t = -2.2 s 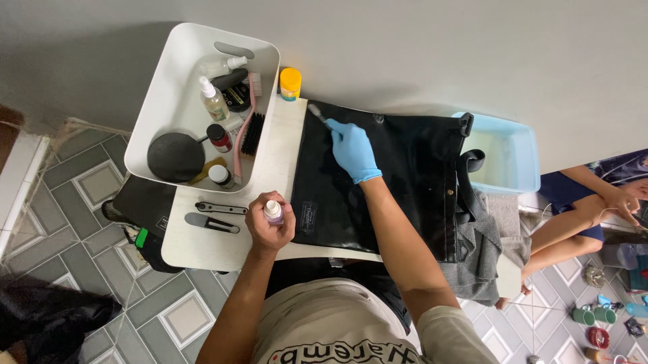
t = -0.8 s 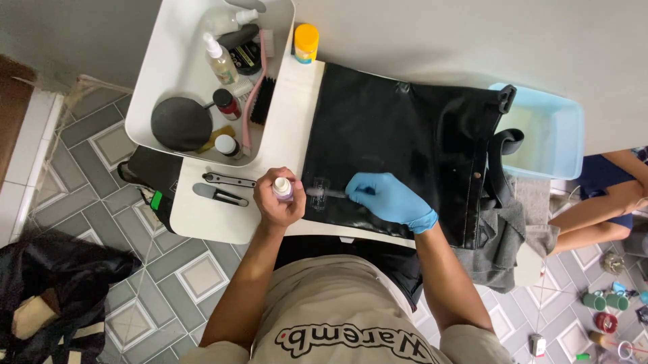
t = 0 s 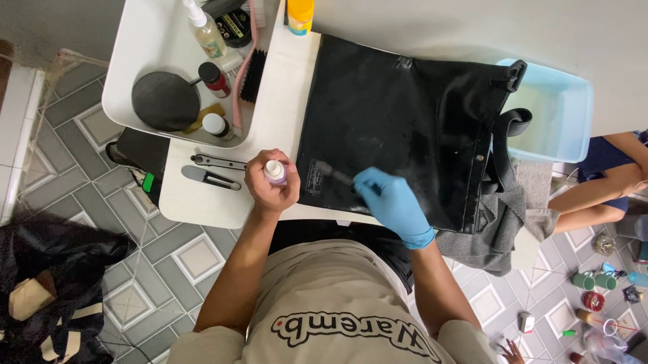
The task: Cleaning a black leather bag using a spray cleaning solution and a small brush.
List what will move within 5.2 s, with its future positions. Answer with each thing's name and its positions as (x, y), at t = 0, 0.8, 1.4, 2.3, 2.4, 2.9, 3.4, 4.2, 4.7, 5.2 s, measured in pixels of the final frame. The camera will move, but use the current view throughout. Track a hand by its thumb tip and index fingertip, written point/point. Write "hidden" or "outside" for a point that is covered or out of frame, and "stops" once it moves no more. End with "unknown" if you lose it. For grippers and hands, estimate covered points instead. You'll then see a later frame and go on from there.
small purple spray bottle: (275, 173) (276, 172) (275, 172) (276, 173) (276, 174) (275, 172) (293, 171) (390, 175) (316, 127) (299, 124)
small gray toothbrush: (342, 177) (333, 166) (332, 172) (366, 208) (369, 200) (390, 208) (416, 200) (411, 208) (434, 185) (383, 198)
left hand: (293, 164)/(278, 153) (293, 164)/(279, 153) (292, 164)/(279, 153) (296, 165)/(281, 154) (297, 165)/(281, 154) (296, 164)/(279, 153) (309, 176)/(291, 151) (386, 187)/(406, 167) (332, 124)/(327, 98) (317, 120)/(299, 93)
right hand: (361, 186)/(356, 186) (347, 181)/(344, 176) (344, 186)/(339, 181) (377, 223)/(374, 219) (379, 219)/(377, 216) (399, 218)/(399, 216) (428, 217)/(427, 215) (427, 224)/(427, 220) (436, 206)/(434, 202) (405, 206)/(403, 204)

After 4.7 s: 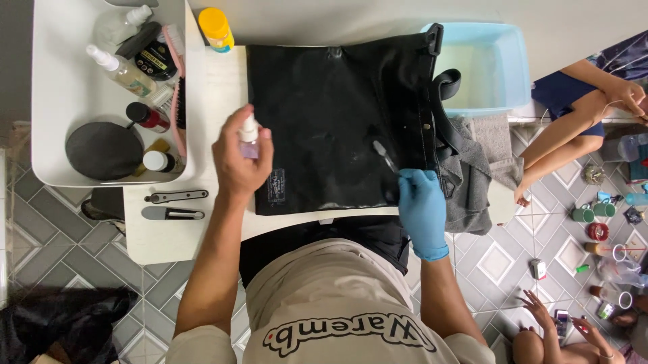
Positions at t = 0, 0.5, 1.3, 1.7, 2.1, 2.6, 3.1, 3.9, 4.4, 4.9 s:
small purple spray bottle: (249, 139) (233, 140) (228, 139) (230, 139) (232, 138) (230, 141) (232, 142) stops
small gray toothbrush: (391, 164) (345, 189) (398, 194) (376, 192) (354, 212) (381, 169) (351, 153) (353, 83) (334, 76) (299, 87)
left hand: (266, 131)/(251, 108) (252, 131)/(223, 110) (245, 129)/(230, 116) (246, 129)/(232, 116) (248, 130)/(234, 117) (246, 131)/(233, 119) (247, 131)/(235, 118) (249, 133)/(237, 119) stops
right hand: (398, 184)/(395, 180) (368, 191)/(365, 189) (403, 216)/(402, 217) (385, 212)/(384, 209) (372, 222)/(369, 219) (390, 188)/(388, 184) (373, 166)/(368, 158) (358, 112)/(356, 104) (339, 97)/(335, 90) (323, 99)/(316, 91)

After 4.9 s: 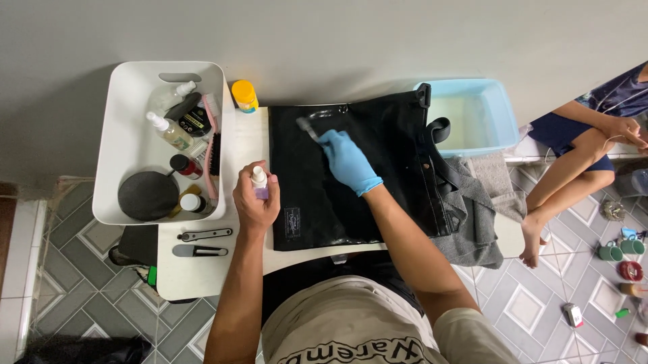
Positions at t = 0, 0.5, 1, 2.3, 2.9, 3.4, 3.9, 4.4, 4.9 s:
small gray toothbrush: (313, 135) (325, 126) (313, 159) (479, 98) (355, 163) (329, 198) (319, 213) (315, 195) (304, 220)
right hand: (334, 145)/(328, 139) (338, 142)/(334, 137) (333, 161)/(328, 156) (490, 117)/(479, 106) (366, 182)/(356, 171) (351, 203)/(337, 195) (339, 214)/(326, 209) (332, 209)/(318, 205) (321, 217)/(309, 215)

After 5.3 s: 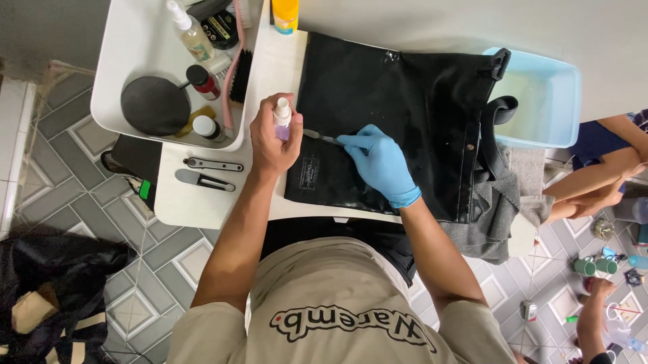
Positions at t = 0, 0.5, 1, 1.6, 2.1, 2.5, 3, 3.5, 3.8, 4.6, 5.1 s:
small gray toothbrush: (329, 140) (325, 170) (347, 150) (373, 143) (347, 173) (338, 175) (359, 164) (338, 194) (336, 177) (346, 115) (552, 52)
right hand: (343, 155)/(332, 148) (343, 164)/(335, 161) (361, 163)/(357, 158) (382, 160)/(376, 156) (365, 179)/(355, 168) (358, 186)/(343, 177) (373, 183)/(355, 174) (359, 193)/(342, 185) (354, 173)/(342, 168) (356, 130)/(346, 122) (560, 70)/(552, 55)

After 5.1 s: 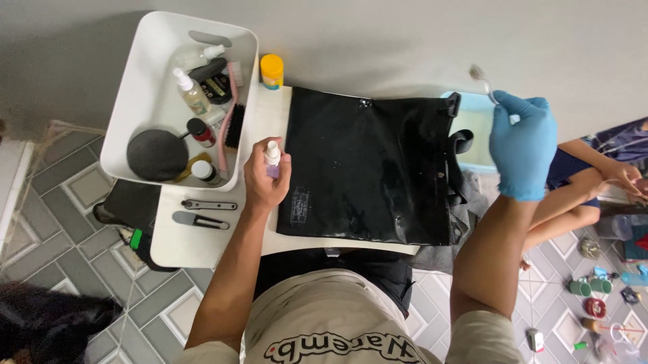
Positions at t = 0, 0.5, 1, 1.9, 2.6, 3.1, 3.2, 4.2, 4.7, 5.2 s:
small purple spray bottle: (272, 161) (269, 160) (270, 158) (292, 153) (295, 149) (278, 155) stops
small gray toothbrush: (490, 93) (483, 125) (364, 143) (352, 132) (335, 167) (335, 131) (353, 113) (306, 108) (356, 127) (334, 185)
left hand: (287, 155)/(279, 142) (284, 153)/(277, 140) (284, 153)/(277, 139) (302, 151)/(301, 129) (303, 149)/(305, 125) (292, 152)/(285, 130) stops
right hand: (499, 106)/(491, 96) (488, 134)/(484, 128) (384, 155)/(376, 148) (359, 147)/(352, 141) (352, 172)/(342, 165) (344, 143)/(338, 138) (359, 130)/(352, 124) (321, 108)/(312, 101) (358, 145)/(351, 138) (354, 185)/(345, 176)

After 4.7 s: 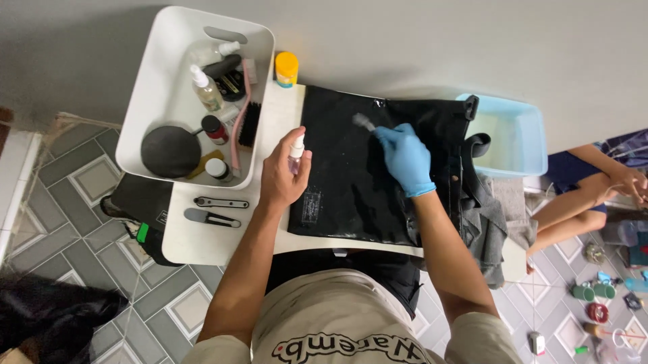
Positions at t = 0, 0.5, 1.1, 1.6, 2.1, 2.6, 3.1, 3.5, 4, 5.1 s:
small purple spray bottle: (296, 155) (296, 155) (295, 157) (295, 159) (296, 158) (295, 158) (297, 159) (296, 159) (330, 175) (302, 164)
small gray toothbrush: (372, 128) (348, 187) (378, 163) (358, 152) (374, 121) (373, 108) (340, 170) (371, 175) (401, 193) (355, 184)
left hand: (309, 152)/(303, 130) (309, 155)/(302, 133) (308, 155)/(301, 133) (309, 155)/(302, 133) (310, 156)/(302, 133) (309, 156)/(302, 133) (310, 157)/(303, 133) (310, 158)/(303, 135) (338, 177)/(347, 162) (315, 162)/(314, 141)
right hand: (373, 148)/(366, 140) (368, 187)/(359, 178) (385, 179)/(378, 170) (372, 165)/(363, 154) (381, 139)/(375, 123) (378, 130)/(372, 116) (362, 175)/(348, 164) (382, 196)/(371, 184) (413, 214)/(407, 197) (374, 199)/(363, 187)

